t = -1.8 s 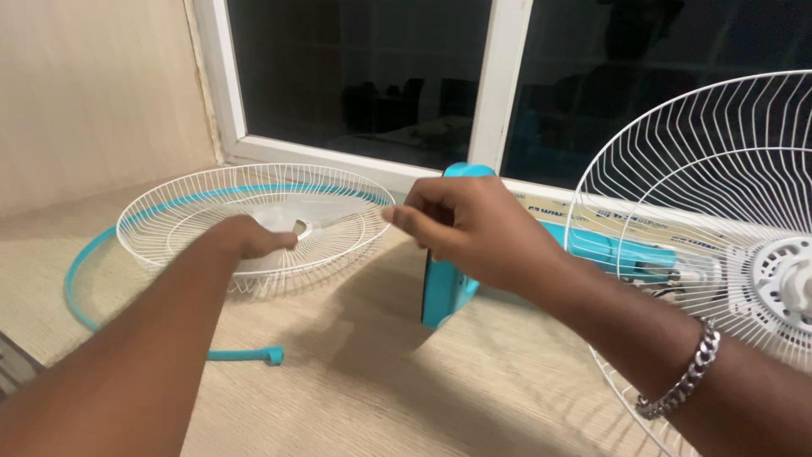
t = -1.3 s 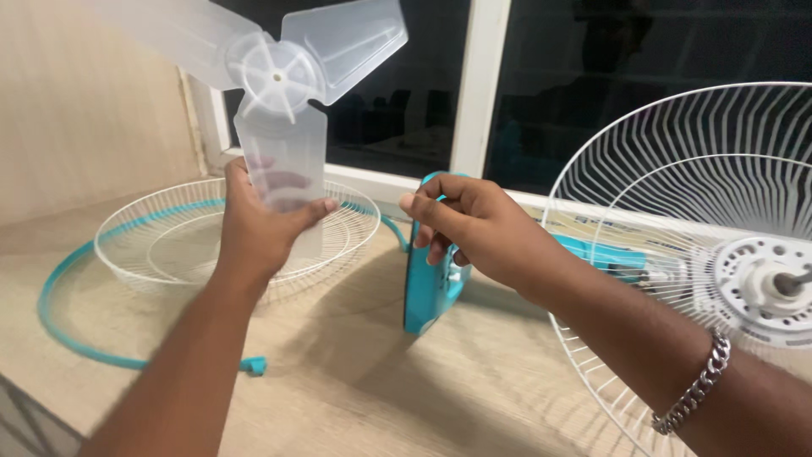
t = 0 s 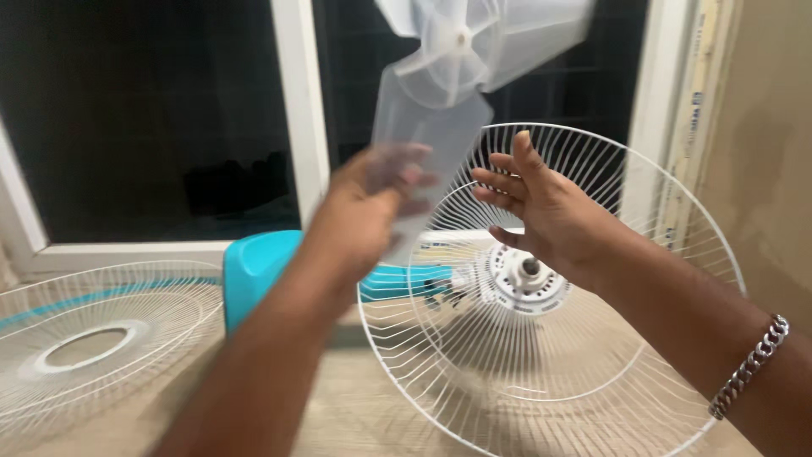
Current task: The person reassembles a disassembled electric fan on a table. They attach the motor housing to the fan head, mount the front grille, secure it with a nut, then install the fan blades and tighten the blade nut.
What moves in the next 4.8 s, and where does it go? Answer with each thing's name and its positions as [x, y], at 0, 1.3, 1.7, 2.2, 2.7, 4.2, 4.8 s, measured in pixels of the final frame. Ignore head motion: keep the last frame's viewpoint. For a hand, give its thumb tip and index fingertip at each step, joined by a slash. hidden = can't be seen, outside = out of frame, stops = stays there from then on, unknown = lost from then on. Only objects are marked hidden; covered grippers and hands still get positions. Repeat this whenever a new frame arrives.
translucent white three-blade fan propeller: [459, 42] [558, 241] [545, 243] [551, 243] [540, 252] stops
left hand: [415, 174]/[427, 157] [532, 273]/[527, 258] [538, 307]/[527, 268] [530, 244]/[534, 246] [511, 253]/[489, 260] [511, 288]/[454, 255] [503, 247]/[463, 220]
right hand: [528, 143]/[486, 166] [595, 265]/[597, 238] [569, 261]/[572, 243] [572, 263]/[576, 247] [580, 270]/[601, 252] [693, 308]/[694, 301] [667, 324]/[668, 322]

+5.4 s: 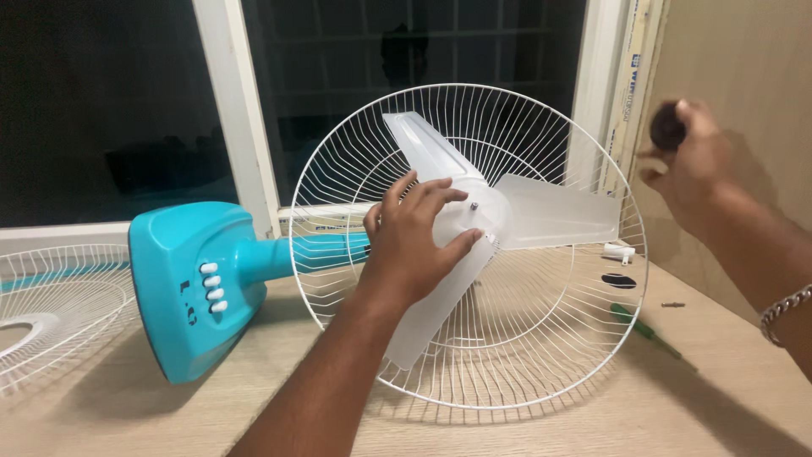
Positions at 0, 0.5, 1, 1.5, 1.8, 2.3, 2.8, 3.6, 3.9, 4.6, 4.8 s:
black round blade nut: [667, 127] [492, 194] [511, 178] [536, 162] [483, 195] [474, 201] [476, 210] [477, 198] stops
left hand: [477, 240]/[462, 202] [480, 244]/[462, 212] [473, 246]/[459, 216] [463, 247]/[460, 223] [461, 247]/[460, 227] [459, 247]/[456, 223] [461, 216]/[481, 189] [491, 214]/[464, 193] [497, 212]/[468, 181] [489, 209]/[475, 187] [497, 213]/[460, 195]
right hand: [679, 111]/[662, 111] [489, 195]/[483, 171] [519, 179]/[508, 171] [559, 156]/[533, 171] [494, 202]/[494, 175] [481, 214]/[476, 184] [487, 207]/[504, 173] [535, 207]/[541, 195] [515, 250]/[538, 254] [511, 227]/[534, 238] [502, 228]/[528, 239]

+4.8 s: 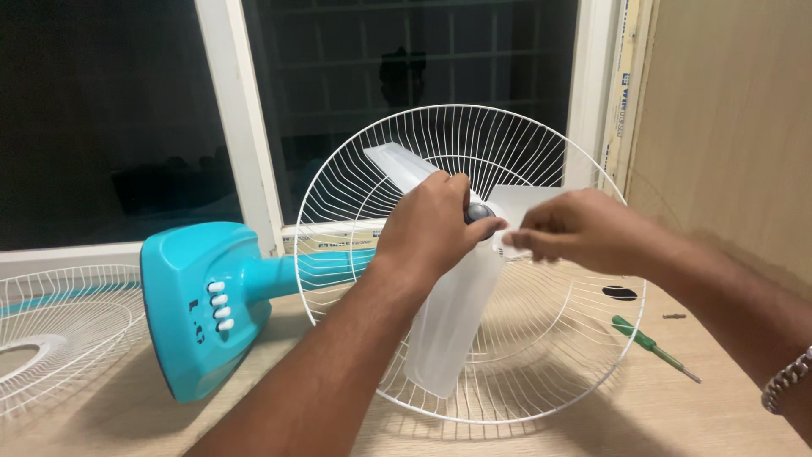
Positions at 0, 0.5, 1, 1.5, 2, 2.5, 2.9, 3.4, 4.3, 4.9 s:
left hand: [497, 229]/[461, 212] [505, 229]/[482, 216] [481, 231]/[456, 217] [514, 230]/[493, 210] [483, 237]/[462, 222] [501, 229]/[484, 180] [496, 233]/[481, 210] [489, 233]/[458, 211] [482, 230]/[474, 212] [493, 234]/[463, 207]
right hand: [503, 244]/[529, 253] [516, 218]/[520, 182] [507, 234]/[527, 242] [514, 214]/[520, 193] [503, 210]/[513, 179] [510, 196]/[534, 214] [513, 203]/[535, 209] [517, 201]/[529, 199] [526, 201]/[505, 176] [492, 234]/[511, 245]

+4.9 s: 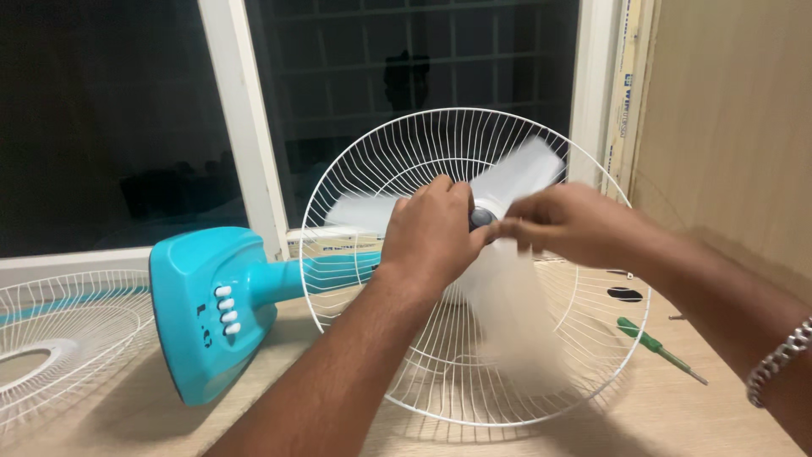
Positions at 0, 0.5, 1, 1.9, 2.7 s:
left hand: [495, 237]/[464, 210] [479, 235]/[495, 211] [499, 232]/[482, 208] [505, 236]/[476, 214] [486, 234]/[492, 207]
right hand: [494, 237]/[513, 247] [518, 215]/[520, 210] [484, 265]/[480, 294] [495, 296]/[504, 309] [538, 234]/[537, 239]

